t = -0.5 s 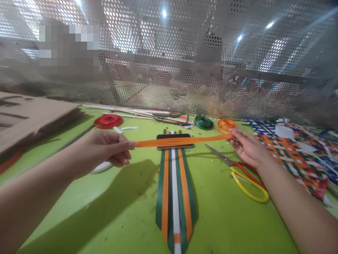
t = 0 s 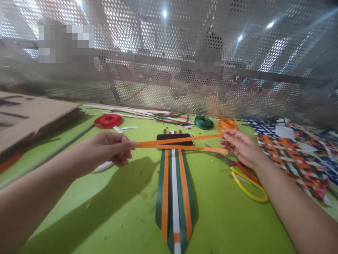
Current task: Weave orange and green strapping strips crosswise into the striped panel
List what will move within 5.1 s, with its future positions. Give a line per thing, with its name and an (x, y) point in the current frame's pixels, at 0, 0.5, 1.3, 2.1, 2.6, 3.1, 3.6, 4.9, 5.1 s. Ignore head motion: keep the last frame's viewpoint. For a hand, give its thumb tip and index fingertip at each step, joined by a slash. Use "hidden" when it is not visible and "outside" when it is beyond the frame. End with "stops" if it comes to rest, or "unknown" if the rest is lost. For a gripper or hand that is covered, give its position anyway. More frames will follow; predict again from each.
orange strapping strip: (180, 143) (177, 139) (170, 140) (171, 139) (168, 137) (165, 129) (171, 174) (191, 151) (195, 143)
left hand: (140, 149)/(130, 154) (138, 140)/(134, 145) (128, 131)/(125, 140) (123, 134)/(121, 134) unknown
right hand: (224, 135)/(224, 135) (215, 140)/(228, 150) (203, 154)/(193, 147) (222, 139)/(217, 138) (216, 149)/(211, 147) (215, 144)/(218, 155) (196, 159)/(206, 175) (213, 142)/(213, 148) (231, 132)/(231, 140)

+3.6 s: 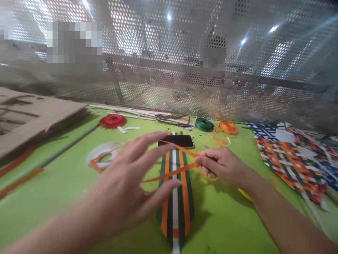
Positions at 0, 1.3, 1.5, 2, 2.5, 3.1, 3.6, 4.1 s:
orange strapping strip: (172, 174) (191, 152) (195, 145) (184, 135) (179, 133) (172, 134) (183, 173) (128, 160)
scissors with red and yellow handles: (243, 193) (243, 193) (243, 193) (243, 193) (243, 193) (243, 193) (243, 193) (236, 171)
left hand: (174, 177)/(180, 149) (171, 164)/(163, 179) (160, 154)/(149, 165) (137, 128)/(144, 128) (128, 122)/(136, 121) (120, 125)/(125, 117) (185, 178)/(188, 177) (182, 174)/(176, 191)
right hand: (196, 159)/(205, 175) (213, 143)/(213, 150) (231, 135)/(230, 142) (229, 138)/(228, 144) (225, 141)/(224, 145) (223, 140)/(222, 146) (187, 171)/(188, 176) (241, 175)/(237, 171)

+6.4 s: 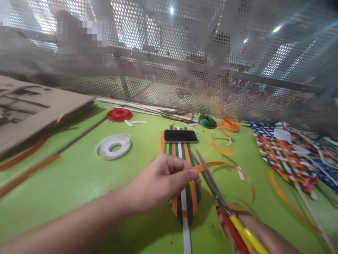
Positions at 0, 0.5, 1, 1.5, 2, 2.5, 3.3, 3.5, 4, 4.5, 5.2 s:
orange strapping strip: (196, 169) (197, 171) (191, 156) (161, 138) (172, 163) (186, 196) (207, 153) (203, 157) (204, 151) (213, 176) (202, 178)
scissors with red and yellow handles: hidden hidden (228, 193) (244, 175) (242, 171) stops
left hand: (203, 173)/(198, 188) (204, 174)/(200, 191) (195, 161)/(192, 173) (162, 121)/(167, 122) unknown

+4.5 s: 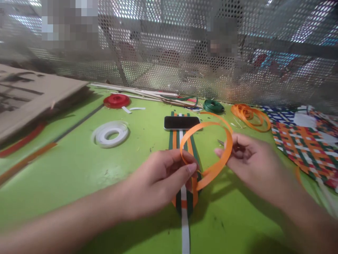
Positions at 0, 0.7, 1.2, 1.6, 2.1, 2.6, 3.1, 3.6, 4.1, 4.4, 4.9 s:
orange strapping strip: (217, 168) (203, 172) (240, 156) (227, 165) (225, 173) (212, 162) (213, 165) (196, 158) (205, 165) (205, 136) (191, 149)
left hand: (202, 166)/(198, 177) (216, 206)/(207, 218) (187, 150)/(182, 159) (195, 161)/(191, 144) (195, 159)/(194, 162) (175, 126)/(184, 132) (204, 173)/(205, 162) (174, 127)/(178, 141) (192, 145)/(195, 163) (201, 158)/(196, 179) (193, 160)/(188, 153)
right hand: (214, 152)/(224, 155) (222, 184)/(207, 169) (261, 126)/(248, 123) (240, 143)/(227, 133) (224, 150)/(217, 140) (219, 159)/(216, 159) (222, 153)/(215, 152) (243, 138)/(244, 128) (204, 160)/(193, 139) (195, 152)/(182, 140) (201, 154)/(205, 170)

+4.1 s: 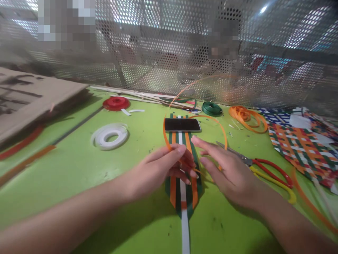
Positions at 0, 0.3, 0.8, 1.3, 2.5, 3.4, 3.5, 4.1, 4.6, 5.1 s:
orange strapping strip: (203, 166) (204, 138) (190, 150) (190, 164) (205, 185) (274, 195) (274, 195) (279, 199) (275, 193) (275, 194)
left hand: (191, 147)/(194, 164) (200, 159)/(196, 180) (192, 161)/(187, 154) (190, 162)/(188, 163) (171, 177)/(180, 184) (176, 180)/(180, 185) (175, 180)/(179, 185) (174, 181)/(177, 185) (171, 180)/(177, 184) (169, 180)/(177, 182)
right hand: (203, 162)/(192, 141) (194, 153)/(181, 142) (200, 155)/(204, 171) (189, 167)/(194, 178) (197, 182)/(191, 190) (196, 186)/(189, 189) (196, 186)/(188, 189) (195, 189)/(185, 189) (196, 186)/(188, 188) (195, 185)/(191, 192)

